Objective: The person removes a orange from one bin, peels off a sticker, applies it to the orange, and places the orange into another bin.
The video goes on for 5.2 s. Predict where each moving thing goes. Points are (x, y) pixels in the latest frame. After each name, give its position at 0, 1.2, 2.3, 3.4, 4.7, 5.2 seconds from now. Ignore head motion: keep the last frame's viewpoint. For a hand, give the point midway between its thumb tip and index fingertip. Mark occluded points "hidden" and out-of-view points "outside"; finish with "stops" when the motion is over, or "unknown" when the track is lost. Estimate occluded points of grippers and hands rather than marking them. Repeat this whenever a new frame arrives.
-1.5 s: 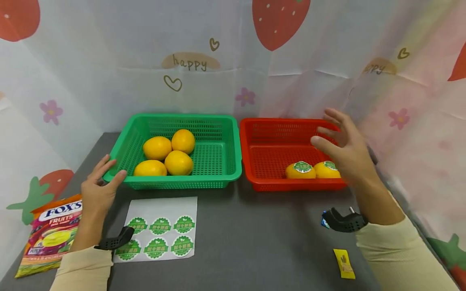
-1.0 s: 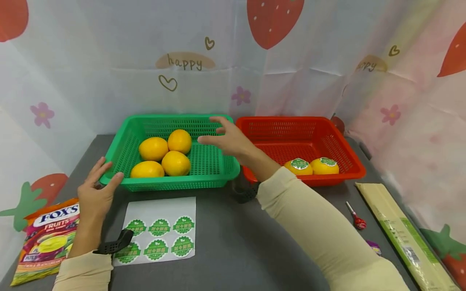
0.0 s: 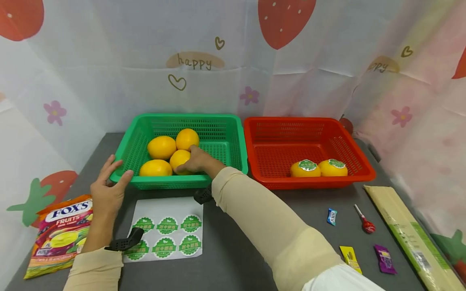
orange: (182, 162) (258, 211) (260, 219) stops
round green and white sticker: (191, 224) (191, 224) (191, 224) (191, 220) (243, 213) (261, 217)
left hand: (131, 165) (132, 163) (174, 188) (190, 209) (238, 197) (256, 202)
right hand: (183, 159) (258, 203) (260, 210) (260, 210) (257, 212) (257, 212)

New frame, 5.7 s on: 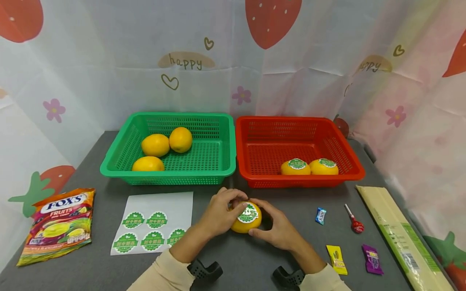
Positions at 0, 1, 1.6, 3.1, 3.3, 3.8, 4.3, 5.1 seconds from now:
orange: (245, 217) (245, 217) (244, 217) (243, 214) (242, 213) (258, 162) (269, 164) (269, 170)
round green and white sticker: (248, 213) (246, 213) (245, 213) (245, 209) (243, 209) (256, 158) (270, 160) (271, 168)
left hand: (243, 198) (247, 207) (240, 201) (243, 208) (242, 208) (255, 161) (266, 161) (265, 167)
right hand: (245, 210) (246, 205) (248, 204) (336, 164) stops

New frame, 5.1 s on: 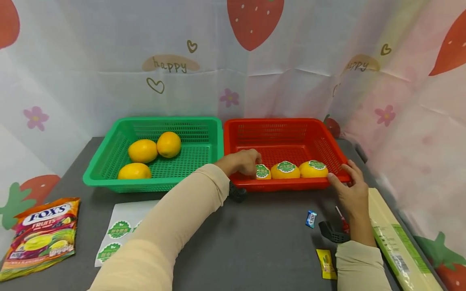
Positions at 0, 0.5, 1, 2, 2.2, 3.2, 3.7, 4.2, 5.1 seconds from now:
left hand: (255, 169) (258, 157) (204, 139) (109, 166) stops
right hand: (326, 166) (326, 165) (326, 165) (328, 166) (332, 162) (191, 110) (165, 131) (169, 138) (172, 142)

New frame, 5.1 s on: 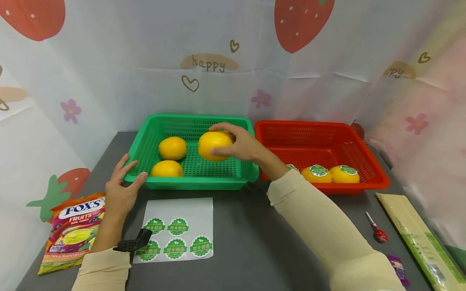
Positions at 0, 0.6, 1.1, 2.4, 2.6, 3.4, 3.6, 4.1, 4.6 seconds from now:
orange: (216, 146) (266, 220) (264, 226) stops
round green and white sticker: (178, 227) (178, 227) (178, 227) (181, 212) (201, 213) (267, 223) (268, 224) (268, 223) (264, 221)
left hand: (145, 166) (146, 166) (166, 188) (180, 204) (199, 203) (262, 208) (262, 210) (263, 207) (264, 216)
right hand: (209, 142) (258, 207) (256, 218) stops

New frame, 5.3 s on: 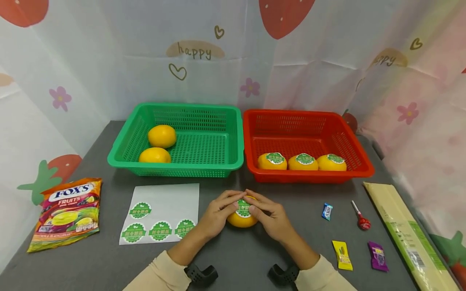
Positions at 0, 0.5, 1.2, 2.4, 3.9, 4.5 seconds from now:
orange: (242, 212) (245, 211) (243, 212) (305, 132) (325, 148) (324, 149)
round green and white sticker: (244, 208) (246, 206) (244, 207) (308, 126) (329, 144) (329, 144)
left hand: (239, 195) (238, 195) (245, 205) (299, 128) (309, 152) (313, 122)
right hand: (245, 199) (264, 185) (348, 160) (344, 164) stops

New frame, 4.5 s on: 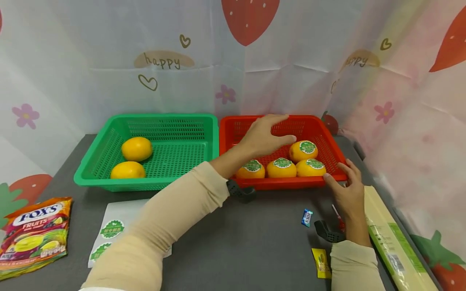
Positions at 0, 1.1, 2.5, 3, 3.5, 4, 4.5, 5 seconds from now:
left hand: (285, 128) (109, 156) (101, 168) stops
right hand: (322, 166) (321, 166) (316, 135) (213, 99) (153, 117) (141, 132) (140, 147) (139, 142)

